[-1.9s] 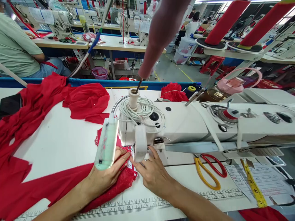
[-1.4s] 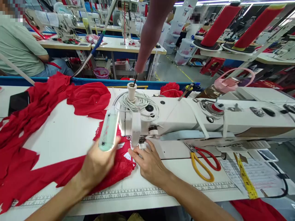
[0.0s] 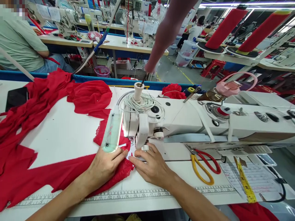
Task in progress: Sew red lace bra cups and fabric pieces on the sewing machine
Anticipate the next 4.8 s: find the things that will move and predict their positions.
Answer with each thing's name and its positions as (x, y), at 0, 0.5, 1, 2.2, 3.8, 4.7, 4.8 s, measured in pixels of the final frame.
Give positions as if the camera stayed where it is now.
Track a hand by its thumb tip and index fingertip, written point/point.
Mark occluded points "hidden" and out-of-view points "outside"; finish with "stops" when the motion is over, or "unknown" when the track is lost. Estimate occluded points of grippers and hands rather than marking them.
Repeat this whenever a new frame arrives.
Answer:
red lace-trimmed garment: (68, 172) (69, 170) (69, 171) (66, 174) (60, 178) (68, 173) (68, 172)
left hand: (119, 154)/(127, 152) (117, 153)/(128, 150) (119, 155)/(128, 150) (124, 158)/(128, 150) (121, 146)/(120, 150) (122, 151)/(128, 150) (122, 154)/(128, 151)
right hand: (138, 158)/(130, 157) (137, 156)/(131, 158) (140, 156)/(132, 155) (143, 155)/(130, 150) (144, 155)/(131, 151) (142, 153)/(131, 151) (142, 153)/(130, 150)

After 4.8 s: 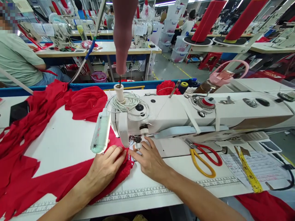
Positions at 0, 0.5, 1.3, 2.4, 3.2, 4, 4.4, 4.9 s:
red lace-trimmed garment: (67, 177) (67, 176) (71, 173) (70, 173) (70, 173) (67, 181) (68, 175) (74, 165)
left hand: (119, 154)/(126, 152) (119, 155)/(125, 152) (119, 154)/(126, 151) (118, 154)/(127, 152) (119, 155)/(126, 152) (120, 159)/(128, 153) (119, 157)/(127, 150) (118, 153)/(125, 144)
right hand: (140, 152)/(128, 151) (140, 153)/(128, 151) (142, 151)/(134, 151) (144, 155)/(130, 150) (144, 151)/(133, 148) (138, 152)/(128, 150) (139, 151)/(126, 148) (139, 150)/(133, 152)

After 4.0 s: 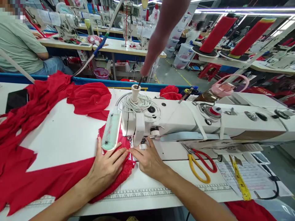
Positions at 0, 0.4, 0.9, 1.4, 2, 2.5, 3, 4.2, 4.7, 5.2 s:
red lace-trimmed garment: (67, 176) (69, 170) (74, 160) (78, 155) (81, 149) (82, 152) (84, 147) stops
left hand: (122, 158)/(129, 152) (120, 156)/(128, 149) (118, 151)/(126, 143) (117, 147)/(122, 144) (119, 148)/(127, 145) (124, 149)/(129, 150) (123, 148)/(127, 149) (124, 152)/(125, 153) (122, 143)/(119, 144) (120, 151)/(123, 155)
right hand: (138, 152)/(128, 149) (140, 151)/(127, 147) (139, 150)/(133, 152) (142, 154)/(138, 159) (133, 158)/(126, 150) (136, 156)/(129, 152) (137, 154)/(131, 155) (135, 158)/(126, 153) (136, 155)/(127, 149) (133, 157)/(127, 151)

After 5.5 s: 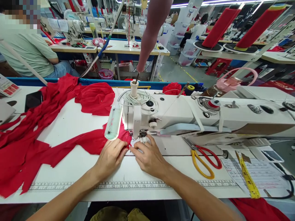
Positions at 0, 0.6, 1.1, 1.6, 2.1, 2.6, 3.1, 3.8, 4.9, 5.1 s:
left hand: (126, 148)/(127, 147) (116, 146)/(127, 147) (123, 144)/(127, 142) (124, 147)/(129, 145) (124, 146)/(129, 147) (125, 146)/(129, 147) (122, 146)/(128, 147) (125, 150)/(130, 147) (126, 145)/(127, 148) (125, 144)/(127, 147)

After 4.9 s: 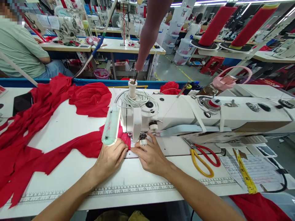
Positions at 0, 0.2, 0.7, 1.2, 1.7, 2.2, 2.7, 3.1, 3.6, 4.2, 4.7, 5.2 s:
left hand: (125, 147)/(127, 150) (124, 147)/(126, 150) (124, 148)/(127, 149) (123, 148)/(127, 149) (113, 149)/(127, 148) (112, 149)/(127, 149) (111, 149)/(126, 150) (115, 147)/(125, 143) (122, 147)/(127, 148) (124, 146)/(129, 147) (121, 148)/(128, 148) (121, 148)/(128, 148)

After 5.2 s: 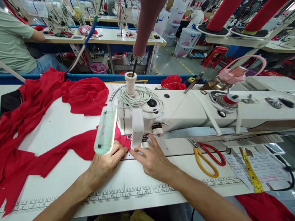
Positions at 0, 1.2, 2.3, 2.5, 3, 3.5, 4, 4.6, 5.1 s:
red lace-trimmed garment: (83, 145) (82, 145) (80, 145) (80, 145) (80, 145) (80, 145) (82, 139) (85, 135) (85, 134)
left hand: (119, 150)/(127, 149) (119, 155)/(127, 151) (118, 152)/(126, 149) (119, 152)/(124, 151) (119, 151)/(125, 151) (117, 154)/(128, 148) (116, 149)/(126, 143) (119, 145)/(129, 140) (114, 148)/(127, 141)
right hand: (144, 154)/(130, 151) (143, 152)/(130, 148) (142, 155)/(128, 149) (142, 155)/(128, 150) (141, 155)/(127, 149) (143, 153)/(128, 149) (144, 150)/(129, 143) (143, 148)/(136, 150) (146, 149)/(141, 151)

